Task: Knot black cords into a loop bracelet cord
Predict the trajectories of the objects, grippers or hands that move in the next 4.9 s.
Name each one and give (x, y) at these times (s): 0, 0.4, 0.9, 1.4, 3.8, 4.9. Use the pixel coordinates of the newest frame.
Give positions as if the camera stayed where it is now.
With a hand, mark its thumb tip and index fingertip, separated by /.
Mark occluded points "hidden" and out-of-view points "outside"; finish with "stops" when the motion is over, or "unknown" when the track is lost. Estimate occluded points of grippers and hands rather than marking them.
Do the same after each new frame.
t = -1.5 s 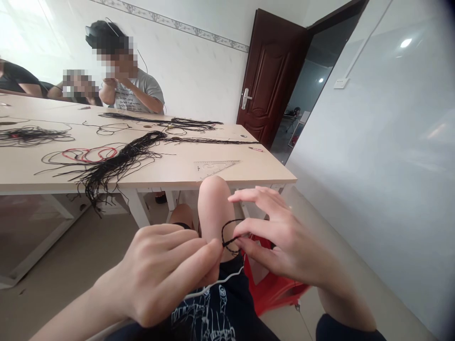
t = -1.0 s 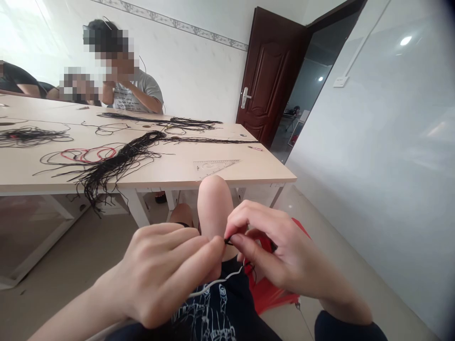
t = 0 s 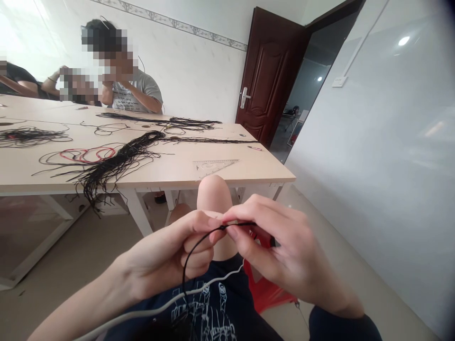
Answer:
thin black cord: (224, 226) (227, 217) (236, 215) (243, 223) (225, 227) (226, 241)
left hand: (222, 216)/(201, 242) (227, 216)/(208, 246) (230, 208)/(220, 243) (231, 198)/(225, 203) (166, 274)/(174, 263) (220, 223)/(228, 234)
right hand: (231, 236)/(217, 226) (237, 224)/(229, 228) (240, 222)/(238, 236) (237, 232)/(239, 244) (225, 237)/(223, 245) (228, 240)/(223, 240)

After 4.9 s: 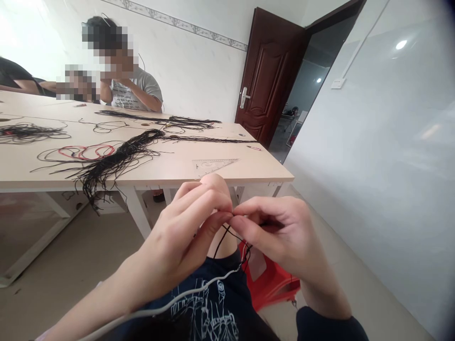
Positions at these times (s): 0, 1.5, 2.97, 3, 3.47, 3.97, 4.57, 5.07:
thin black cord: (229, 228) (229, 213) (220, 223) (220, 223) (222, 223) (232, 218) (239, 213) (244, 211)
left hand: (223, 212)/(230, 222) (221, 257)/(230, 253) (222, 210)/(225, 217) (222, 210)/(226, 217) (226, 214)/(229, 218) (226, 197)/(226, 204) (213, 204)/(221, 204) (219, 252)/(231, 254)
right hand: (230, 227)/(226, 228) (230, 210)/(228, 218) (220, 230)/(216, 229) (220, 231)/(214, 227) (225, 227)/(219, 229) (233, 227)/(231, 232) (245, 215)/(241, 217) (248, 211)/(246, 216)

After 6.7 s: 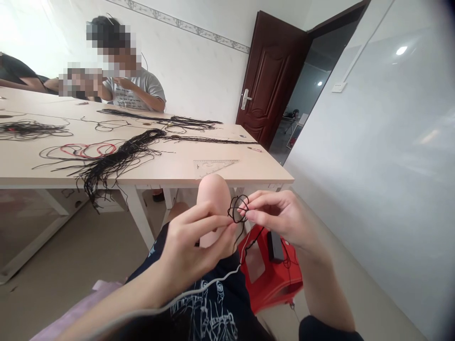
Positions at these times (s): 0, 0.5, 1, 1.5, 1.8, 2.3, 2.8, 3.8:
thin black cord: (239, 209) (233, 207) (235, 207) (232, 202) (229, 204) (222, 207) (238, 208) (239, 203)
left hand: (231, 225)/(237, 229) (238, 221)/(235, 229) (220, 246)/(220, 259) (233, 208)/(237, 216) (236, 215)/(240, 213) (245, 219)/(246, 221) (227, 241)/(226, 231) (211, 203)/(207, 209)
right hand: (245, 218)/(241, 217) (244, 216)/(240, 218) (245, 204)/(243, 207) (241, 205)/(238, 209) (236, 205)/(233, 206) (229, 207)/(225, 208) (239, 200)/(238, 204) (245, 202)/(246, 207)

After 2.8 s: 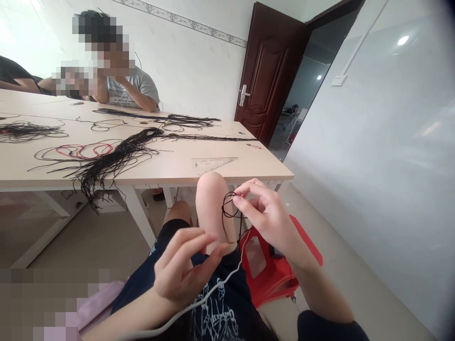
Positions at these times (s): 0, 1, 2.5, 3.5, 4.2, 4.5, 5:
left hand: (221, 241)/(219, 231) (202, 202)/(198, 209) (180, 199)/(176, 209) (144, 207)/(136, 216) (234, 214)/(234, 208) (235, 209)/(234, 212) (245, 227)/(237, 236)
right hand: (233, 199)/(232, 203) (238, 200)/(240, 206) (238, 210)/(234, 209) (237, 210)/(232, 212) (231, 207)/(228, 208) (231, 206)/(228, 206) (233, 203)/(231, 206)

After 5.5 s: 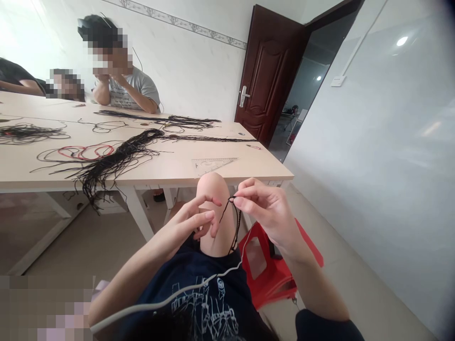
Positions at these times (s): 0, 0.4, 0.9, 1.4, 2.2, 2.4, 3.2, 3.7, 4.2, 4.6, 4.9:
thin black cord: (232, 202) (232, 202) (231, 203) (231, 201) (231, 206) (232, 206) (238, 202) (240, 205) (236, 205) (239, 202) (241, 204)
left hand: (218, 209)/(222, 207) (223, 203)/(226, 209) (228, 199)/(232, 202) (227, 196)/(226, 204) (218, 191)/(219, 197) (219, 187)/(218, 194) (241, 212)/(237, 213) (245, 220)/(236, 229) (235, 204)/(237, 212) (237, 201)/(238, 207) (235, 199)/(236, 206)
right hand: (234, 203)/(231, 203) (234, 204)/(231, 202) (231, 205)/(229, 205) (233, 202)/(228, 199) (233, 210)/(230, 211) (234, 211)/(232, 212) (241, 207)/(239, 208) (242, 204)/(239, 207) (240, 206)/(235, 205) (241, 206)/(239, 208) (246, 205)/(238, 207)

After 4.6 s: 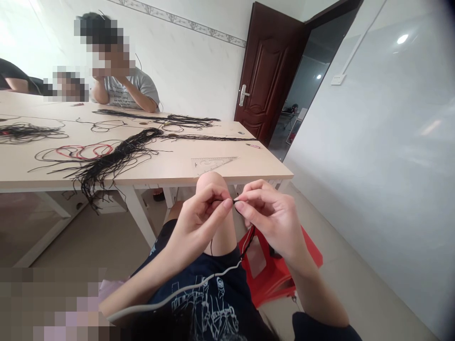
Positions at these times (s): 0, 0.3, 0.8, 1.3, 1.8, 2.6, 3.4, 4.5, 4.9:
thin black cord: (235, 202) (237, 204) (237, 205) (237, 205) (236, 205) (236, 213) (241, 200) (234, 206) (235, 208)
left hand: (232, 201)/(234, 207) (231, 199)/(231, 205) (232, 201)/(232, 205) (232, 203)/(235, 203) (230, 203)/(239, 200) (229, 204)/(241, 199) (235, 209)/(236, 208) (232, 201)/(229, 209) (231, 205)/(236, 208)
right hand: (237, 205)/(234, 207) (242, 205)/(233, 206) (238, 210)/(234, 207) (239, 210)/(233, 208) (237, 210)/(234, 211) (237, 207)/(230, 209) (245, 199)/(238, 202) (236, 207)/(228, 209) (239, 209)/(230, 213)

